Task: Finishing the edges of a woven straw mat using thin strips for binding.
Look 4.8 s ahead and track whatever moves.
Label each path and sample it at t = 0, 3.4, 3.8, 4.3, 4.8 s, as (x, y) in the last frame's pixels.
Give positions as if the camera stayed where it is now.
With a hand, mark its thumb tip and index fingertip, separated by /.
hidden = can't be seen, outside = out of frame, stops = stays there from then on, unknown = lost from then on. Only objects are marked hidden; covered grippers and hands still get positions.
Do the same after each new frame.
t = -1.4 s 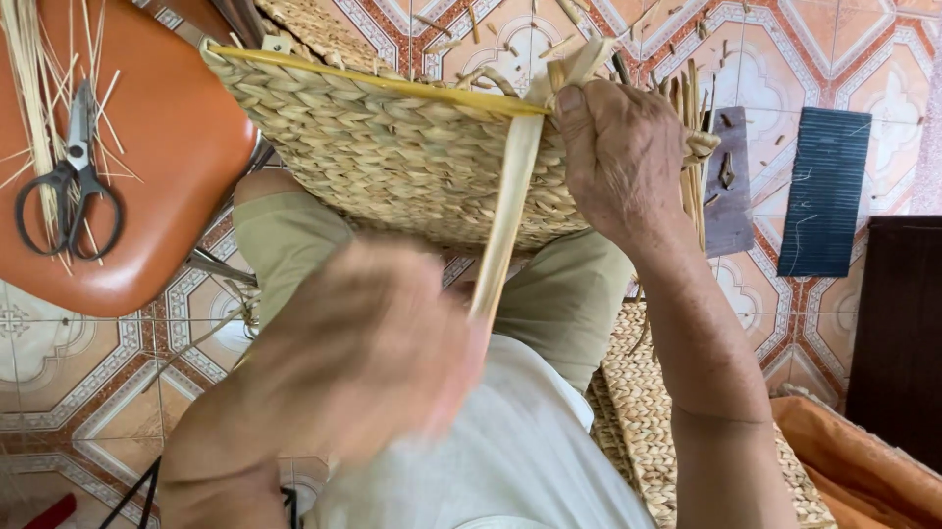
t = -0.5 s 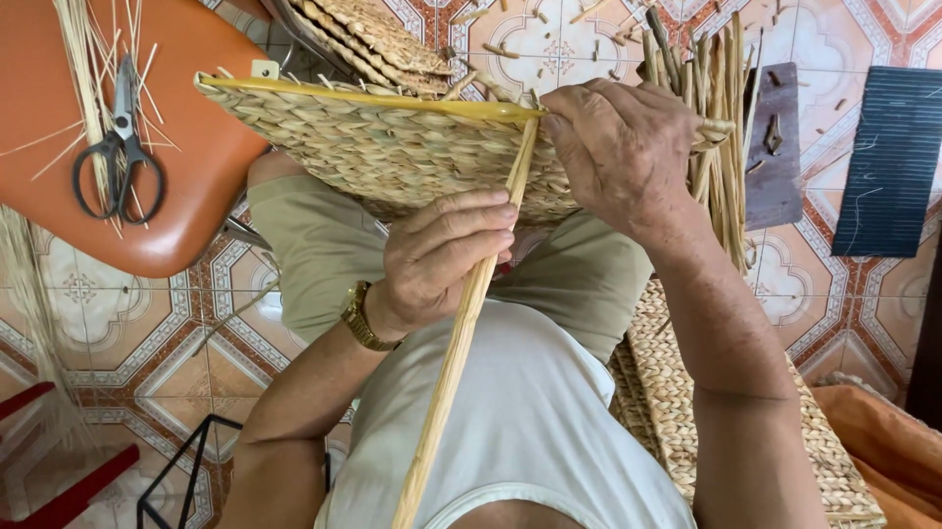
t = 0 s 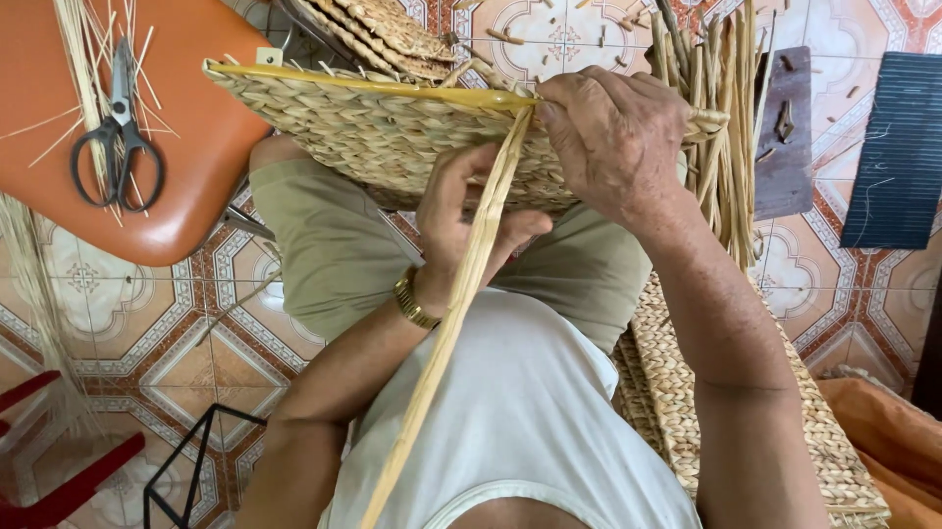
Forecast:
woven straw mat: (434, 140) (470, 151) (469, 152) (510, 169) (460, 148)
flat straw binding strip: (459, 301) (590, 43) (593, 44) (562, 46) (427, 301)
left hand: (542, 218)/(498, 150) (561, 2)/(546, 29) (567, 53)/(565, 60) (525, 145)/(521, 141) (413, 211)/(402, 151)
right hand: (546, 102)/(553, 96) (535, 126)/(563, 99) (547, 145)/(574, 98) (542, 100)/(564, 113) (554, 119)/(558, 96)

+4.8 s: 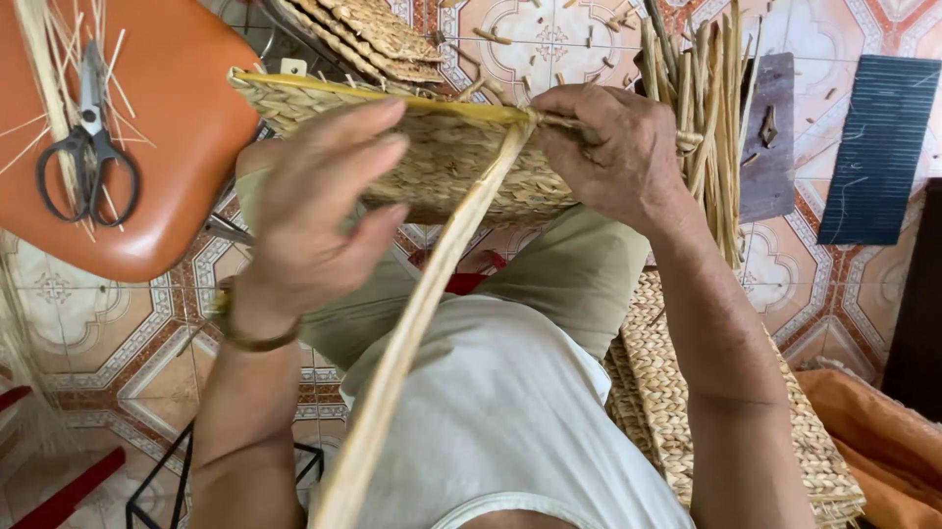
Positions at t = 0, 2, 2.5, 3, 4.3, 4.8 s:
woven straw mat: (449, 154) (456, 155) (453, 160) (457, 156) (485, 167) (382, 144)
flat straw binding strip: (419, 309) hidden hidden (541, 52) (531, 53) (522, 50)
right hand: (541, 124)/(545, 101) (520, 125)/(537, 121) (523, 128)/(537, 117) (520, 128)/(539, 114) (528, 131)/(545, 123) (521, 113)/(541, 128)

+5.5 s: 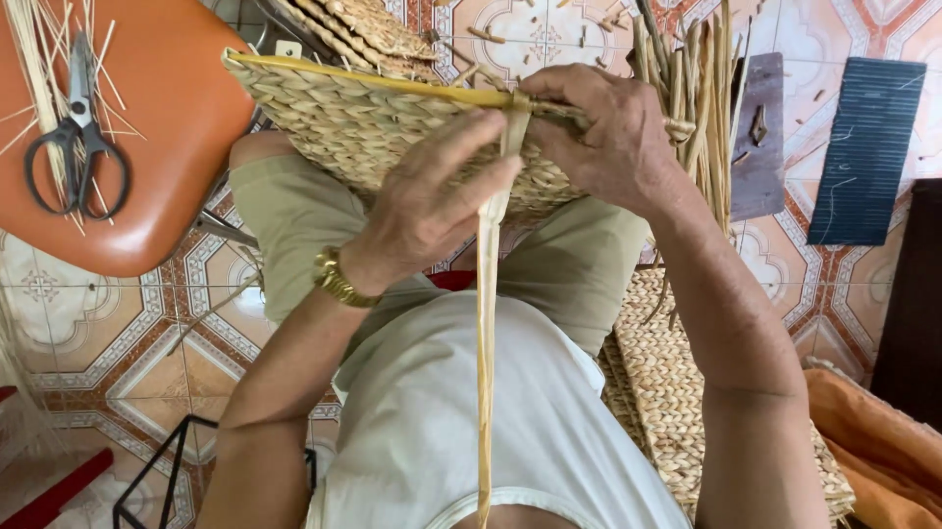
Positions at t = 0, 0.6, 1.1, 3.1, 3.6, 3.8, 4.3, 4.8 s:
woven straw mat: (412, 129) (452, 141) (456, 137) (449, 149) (454, 158) (435, 158) (444, 162) (451, 163)
flat straw binding strip: (487, 301) (370, 299) (414, 294) hidden hidden hidden (486, 111) (507, 102)
left hand: (500, 191)/(506, 155) (458, 206)/(470, 191) (467, 205)/(473, 191) unknown
right hand: (535, 114)/(535, 85) (523, 159)/(546, 101) (556, 158)/(584, 101) (504, 112)/(514, 43) (505, 117)/(524, 62) (514, 121)/(523, 63) (501, 115)/(510, 50) (496, 110)/(496, 39)

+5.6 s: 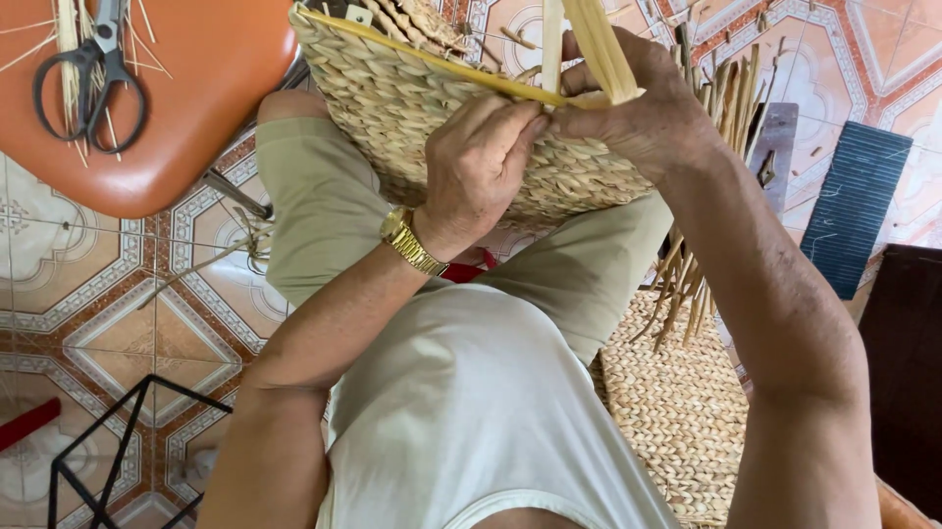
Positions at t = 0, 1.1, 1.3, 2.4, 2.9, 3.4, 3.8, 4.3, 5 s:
woven straw mat: (412, 125) (421, 131) (471, 140) (492, 168) (492, 152) (483, 154) (496, 181) (488, 165) (416, 110)
flat straw binding strip: (601, 51) (536, 93) (535, 205) (552, 75) (563, 61) (570, 52) (591, 99) (615, 165) (602, 194)
left hand: (537, 121)/(532, 107) (518, 167)/(516, 131) (546, 252)/(548, 238) outside unknown
right hand: (549, 128)/(554, 55) (558, 115)/(572, 38) (558, 102)/(578, 37) (543, 105)/(548, 104) (543, 115)/(578, 25) (572, 125)/(558, 119) (582, 69)/(591, 35) (572, 79)/(578, 74) (559, 106)/(557, 93)

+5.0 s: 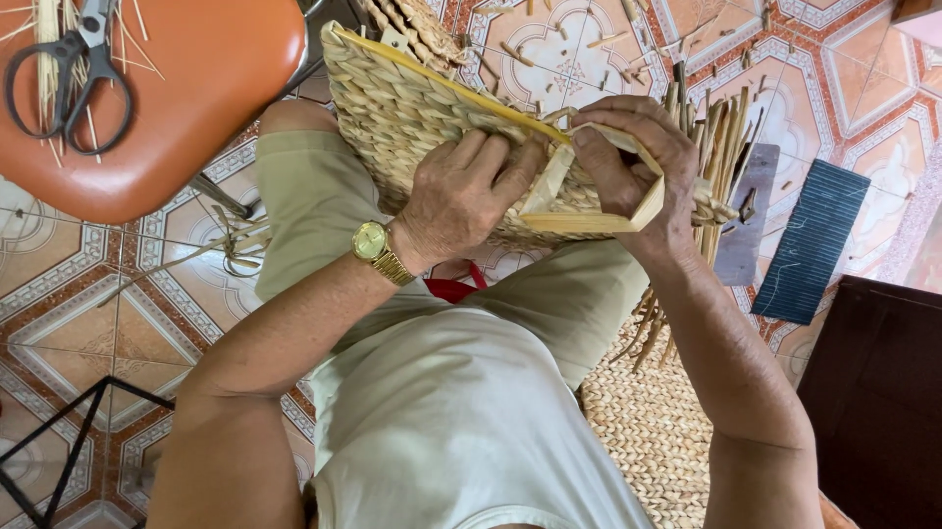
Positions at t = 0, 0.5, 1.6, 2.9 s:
woven straw mat: (442, 125) (430, 126) (471, 141) (502, 180)
flat straw binding strip: (618, 223) (612, 205) (566, 175) (448, 164)
left hand: (520, 174)/(540, 136) (519, 148)/(526, 128) (475, 173)/(478, 173) (362, 205)/(362, 218)
right hand: (582, 134)/(581, 122) (558, 162)/(551, 118) (578, 133)/(585, 98) (583, 130)/(592, 107)

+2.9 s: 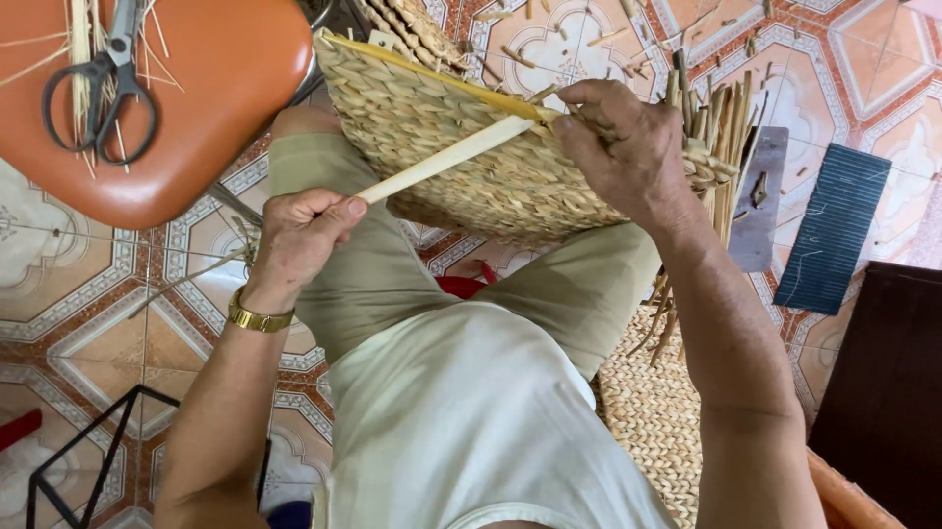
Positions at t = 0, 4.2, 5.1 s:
flat straw binding strip: (442, 159) (539, 65) (538, 60)
left hand: (360, 203)/(360, 217) outside/(527, 32) (489, 12)/(486, 11)
right hand: (569, 115)/(576, 92) (515, 120)/(526, 109) (515, 121)/(516, 104)

